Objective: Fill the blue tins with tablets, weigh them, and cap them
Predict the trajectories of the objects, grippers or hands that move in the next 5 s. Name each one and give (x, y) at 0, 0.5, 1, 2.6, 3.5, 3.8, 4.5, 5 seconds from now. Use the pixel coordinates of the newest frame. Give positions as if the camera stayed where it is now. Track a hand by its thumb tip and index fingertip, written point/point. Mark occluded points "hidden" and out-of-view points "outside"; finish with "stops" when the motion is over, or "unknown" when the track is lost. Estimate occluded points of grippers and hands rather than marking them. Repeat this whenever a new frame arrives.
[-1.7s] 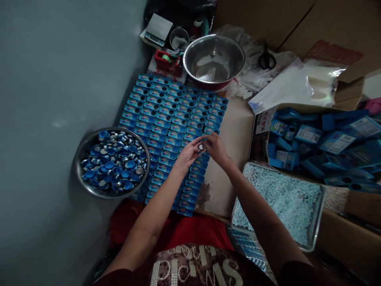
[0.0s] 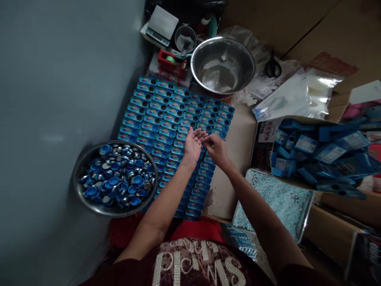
handful of blue and silver caps: hidden hidden hidden (177, 150) (187, 150) (192, 158) (188, 150) (185, 148)
left hand: (190, 127)/(200, 130) (97, 161)/(87, 155) (134, 161)/(127, 155) (171, 135)/(176, 140) (183, 137)/(190, 137) (191, 140)/(195, 144) (183, 137)/(191, 134) (180, 137)/(185, 131)
right hand: (206, 139)/(203, 137) (210, 115)/(217, 118) (207, 115)/(211, 119) unknown

